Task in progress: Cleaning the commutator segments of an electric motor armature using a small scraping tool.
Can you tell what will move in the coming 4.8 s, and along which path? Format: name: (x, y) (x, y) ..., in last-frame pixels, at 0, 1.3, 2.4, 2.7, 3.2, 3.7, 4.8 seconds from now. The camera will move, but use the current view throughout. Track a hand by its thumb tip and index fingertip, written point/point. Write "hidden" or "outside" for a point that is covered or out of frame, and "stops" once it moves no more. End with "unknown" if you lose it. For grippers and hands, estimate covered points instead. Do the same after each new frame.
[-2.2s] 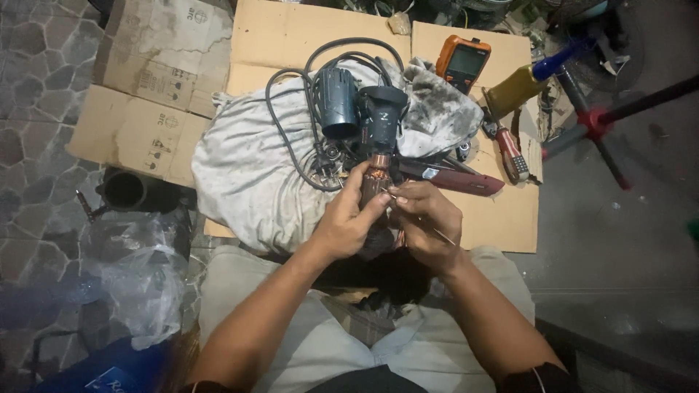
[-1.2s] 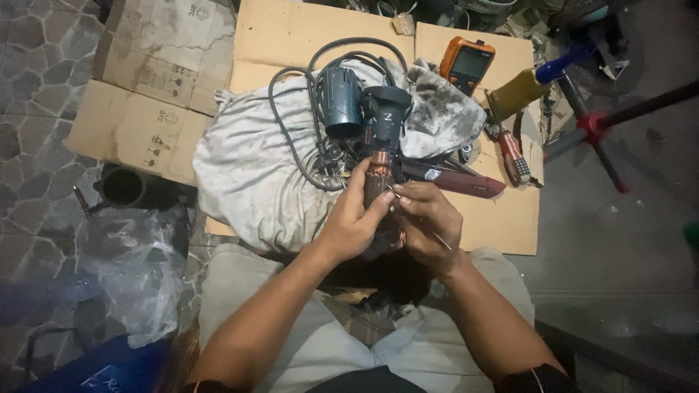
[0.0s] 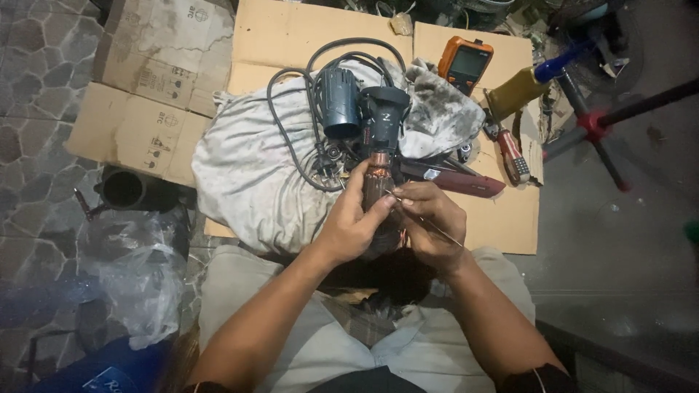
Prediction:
thin metal scraping tool: (425, 221) (423, 223) (422, 224) (428, 223) (427, 223) (426, 221) (431, 207)
left hand: (396, 202)/(384, 163) (393, 203)/(379, 163) (390, 199)/(382, 163) (392, 199)/(381, 159) (394, 199)/(386, 162) (394, 200)/(388, 166) (381, 185)/(368, 154)
right hand: (396, 206)/(404, 207) (398, 208)/(398, 210) (397, 212)/(396, 208) (403, 210)/(401, 207) (402, 210)/(404, 209) (399, 210)/(402, 210) (404, 196)/(414, 196)

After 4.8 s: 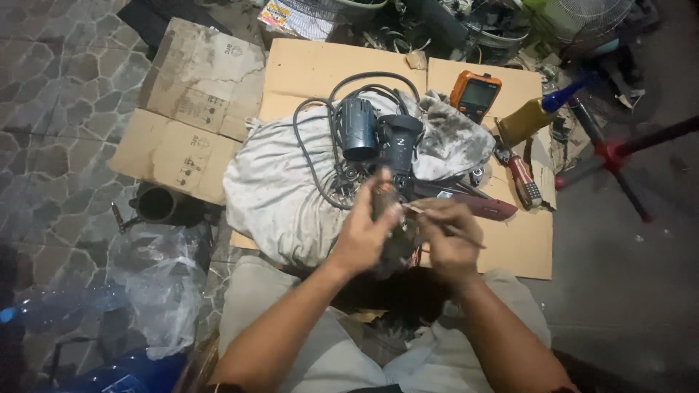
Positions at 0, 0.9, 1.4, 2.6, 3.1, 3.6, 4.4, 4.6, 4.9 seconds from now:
copper-wound motor armature: (390, 221) (345, 196) (318, 181) (393, 218) (392, 220) (393, 220) (394, 218) (394, 219) (267, 152)
thin metal scraping tool: (443, 226) (446, 211) (454, 207) (441, 227) (437, 237) (437, 236) (439, 237) (439, 236) (466, 208)
right hand: (418, 215)/(427, 215) (430, 206)/(438, 202) (431, 201)/(430, 192) (409, 221)/(413, 218) (411, 223)/(412, 224) (410, 224)/(412, 223) (410, 221)/(415, 220) (412, 222)/(417, 220) (453, 202)/(442, 201)

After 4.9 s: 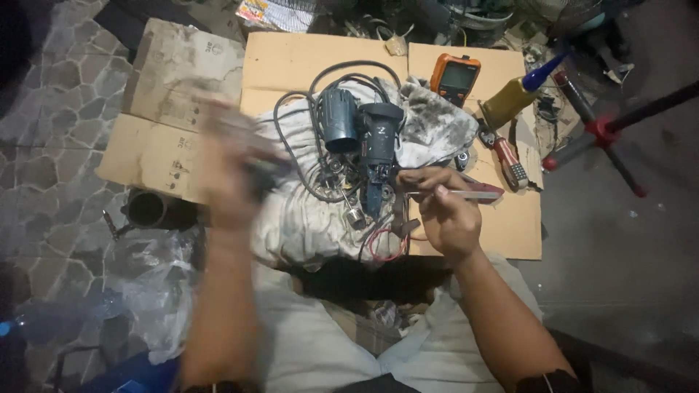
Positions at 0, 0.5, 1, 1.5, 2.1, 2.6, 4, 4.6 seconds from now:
copper-wound motor armature: (242, 151) (187, 191) (25, 308) (370, 209) (378, 212) stops
thin metal scraping tool: (450, 194) (435, 199) (436, 198) (441, 193) (432, 207) (430, 207) (430, 220) (433, 221)
left hand: (238, 142)/(211, 100) outside (119, 323)/(142, 166) (378, 214)/(371, 179) (383, 214)/(379, 184) (385, 212)/(380, 186) stops
right hand: (437, 189)/(426, 189) (431, 195)/(414, 191) (432, 194)/(409, 188) (438, 187)/(426, 185) (407, 207)/(406, 200) (406, 207)/(406, 200) (402, 217)/(402, 211) (403, 221)/(404, 215)

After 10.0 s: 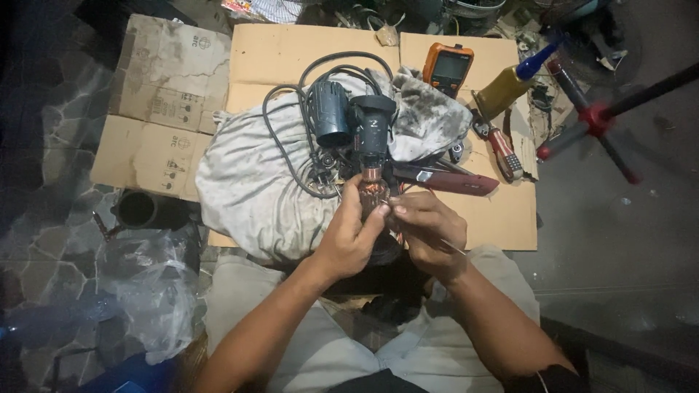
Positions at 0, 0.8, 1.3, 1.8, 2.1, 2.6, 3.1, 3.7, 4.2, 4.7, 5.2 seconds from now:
thin metal scraping tool: (427, 228) (433, 212) (431, 211) (432, 211) (433, 217) (430, 223) (428, 225) (427, 225) (430, 221) (427, 228) (431, 220)
right hand: (396, 217)/(395, 215) (403, 210)/(404, 204) (405, 209)/(406, 204) (400, 213)/(402, 206) stops

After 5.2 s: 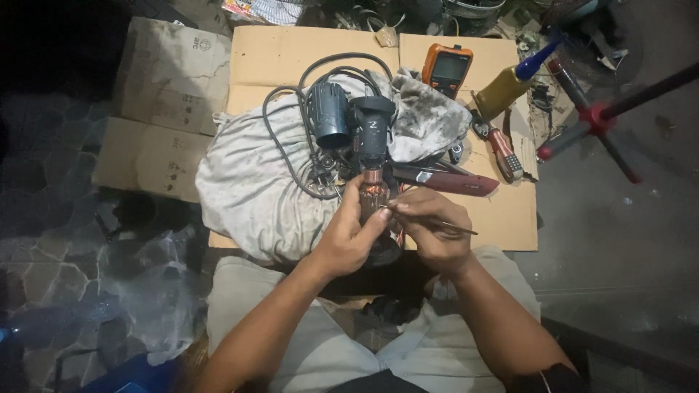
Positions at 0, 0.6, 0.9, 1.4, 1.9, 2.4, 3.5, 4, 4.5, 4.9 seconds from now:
thin metal scraping tool: (431, 219) (433, 218) (435, 217) (430, 222) (433, 215) (433, 218) (433, 224) (424, 236) (428, 231) (432, 222)

